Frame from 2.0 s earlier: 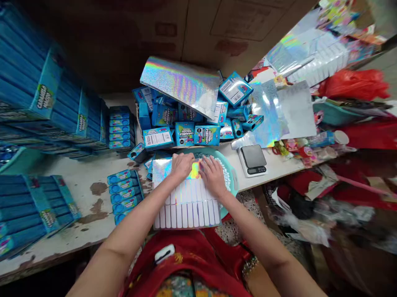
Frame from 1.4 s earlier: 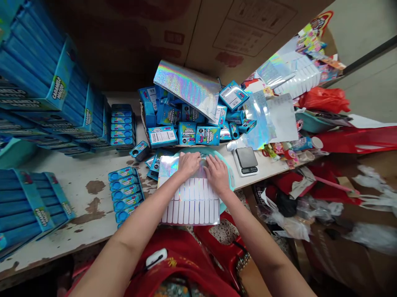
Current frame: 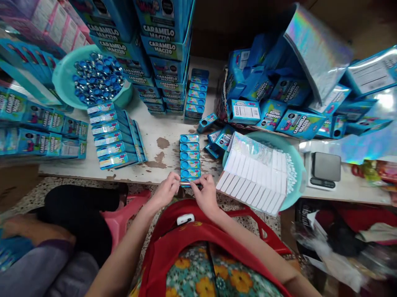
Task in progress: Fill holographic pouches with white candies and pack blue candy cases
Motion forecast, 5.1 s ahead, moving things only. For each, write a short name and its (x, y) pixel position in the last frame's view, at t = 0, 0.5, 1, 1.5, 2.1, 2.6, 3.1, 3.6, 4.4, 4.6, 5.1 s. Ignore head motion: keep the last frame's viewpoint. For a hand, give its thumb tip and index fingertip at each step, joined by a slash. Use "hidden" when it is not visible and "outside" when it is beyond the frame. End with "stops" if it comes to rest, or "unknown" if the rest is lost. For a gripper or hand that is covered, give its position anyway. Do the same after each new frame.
holographic sticker strip: hidden hidden hidden (279, 156) (231, 182) (185, 177) (184, 175) (188, 173) stops
holographic sticker strip: hidden hidden hidden hidden hidden hidden hidden hidden hidden (272, 159) (239, 169)
left hand: (179, 182)/(181, 182) (185, 190)/(179, 179) (277, 144)/(274, 145) (281, 147)/(274, 150) (229, 182)/(229, 188) (180, 176)/(179, 163) (178, 173)/(180, 172) (182, 174)/(180, 169) (273, 147)/(267, 152) (272, 147)/(267, 151) (241, 171)/(237, 178)
right hand: (192, 181)/(193, 183) (195, 179)/(200, 172) (299, 167)/(301, 159) (279, 163)/(282, 155) (243, 180)/(240, 182) (194, 175)/(195, 178) (191, 171)/(193, 173) (198, 172)/(200, 167) (271, 162)/(276, 149) (278, 167)/(278, 162) (251, 169)/(248, 169)

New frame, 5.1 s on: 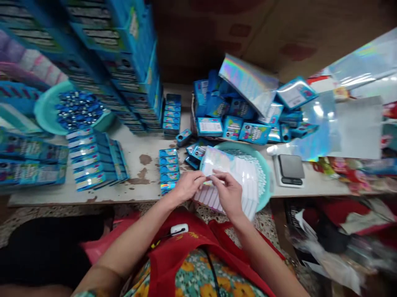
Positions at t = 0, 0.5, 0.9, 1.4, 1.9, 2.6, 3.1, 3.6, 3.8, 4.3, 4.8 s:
holographic sticker strip: (208, 177) (165, 179) stops
holographic sticker strip: hidden hidden hidden (231, 158) (239, 163) (165, 170) stops
sheet of holographic sticker strips: (228, 181) (228, 181) (228, 181) (220, 182) (222, 182) (224, 181) (224, 181) (226, 184) (225, 184) (221, 184) (224, 185)
left hand: (205, 179)/(203, 186) (159, 178)/(160, 176) (173, 163)/(174, 162) (229, 151)/(228, 153) (235, 161)/(237, 160) (157, 168)/(157, 175) (171, 152)/(171, 152) (227, 151)/(224, 154) stops
right hand: (211, 176)/(211, 177) (170, 175)/(174, 174) (188, 181)/(182, 175) (231, 163)/(232, 155) (249, 164)/(251, 167) (169, 166)/(171, 165) (181, 170)/(181, 163) (227, 159)/(232, 150) (231, 165)/(231, 161) (225, 161)/(230, 152) (232, 161)/(237, 153)

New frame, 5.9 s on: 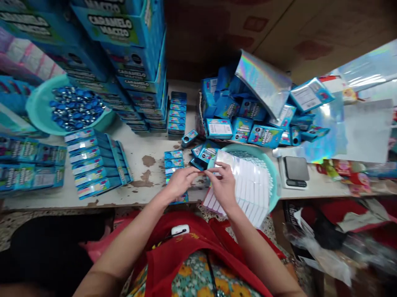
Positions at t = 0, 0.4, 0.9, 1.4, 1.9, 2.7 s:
holographic sticker strip: (202, 172) (171, 164) stops
holographic sticker strip: hidden hidden hidden (240, 163) (251, 170) (168, 155)
left hand: (198, 175)/(199, 177) (162, 164)/(164, 163) (171, 166)/(167, 161) (236, 153)/(233, 155) (238, 153)/(235, 154) (160, 155)/(163, 153)
right hand: (207, 171)/(207, 172) (176, 163)/(177, 163) (183, 164)/(183, 157) (244, 162)/(246, 155) (257, 169)/(254, 168) (173, 152)/(173, 152)

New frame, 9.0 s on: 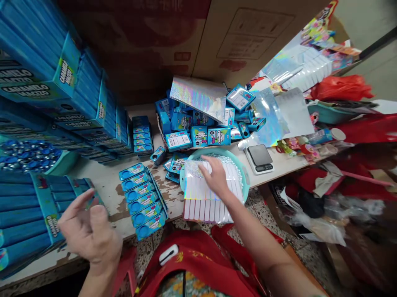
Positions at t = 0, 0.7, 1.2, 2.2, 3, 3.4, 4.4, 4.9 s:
holographic sticker strip: hidden (196, 170) (208, 177) (150, 229) hidden hidden hidden (155, 224)
holographic sticker strip: hidden hidden hidden hidden hidden (193, 175) (155, 218) (137, 222)
left hand: (110, 202)/(104, 186) (188, 164)/(190, 168) (198, 162)/(197, 155) (136, 233)/(138, 229) (184, 168)/(183, 168) (187, 168)/(188, 169) (154, 220)/(159, 227) (130, 225)/(133, 219)
right hand: (197, 168)/(198, 160) (199, 170)/(193, 164) (212, 171)/(214, 173) (150, 227)/(160, 220) (191, 172)/(190, 162) (194, 175)/(194, 166) (166, 211)/(167, 210) (146, 214)/(153, 209)

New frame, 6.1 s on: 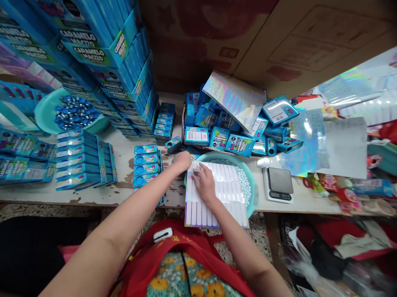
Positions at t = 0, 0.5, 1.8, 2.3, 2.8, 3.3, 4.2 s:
holographic sticker strip: (195, 167) (188, 177) hidden (147, 169) (147, 169) hidden hidden
holographic sticker strip: hidden hidden hidden (191, 164) (197, 165) (144, 177) hidden
left hand: (190, 162)/(190, 163) (182, 182)/(183, 186) (169, 160)/(167, 160) unknown
right hand: (196, 174)/(195, 172) (189, 178)/(191, 180) (193, 165)/(194, 159) (194, 167)/(190, 160) (201, 163)/(201, 165) (151, 176)/(155, 178) (190, 172)/(197, 165)

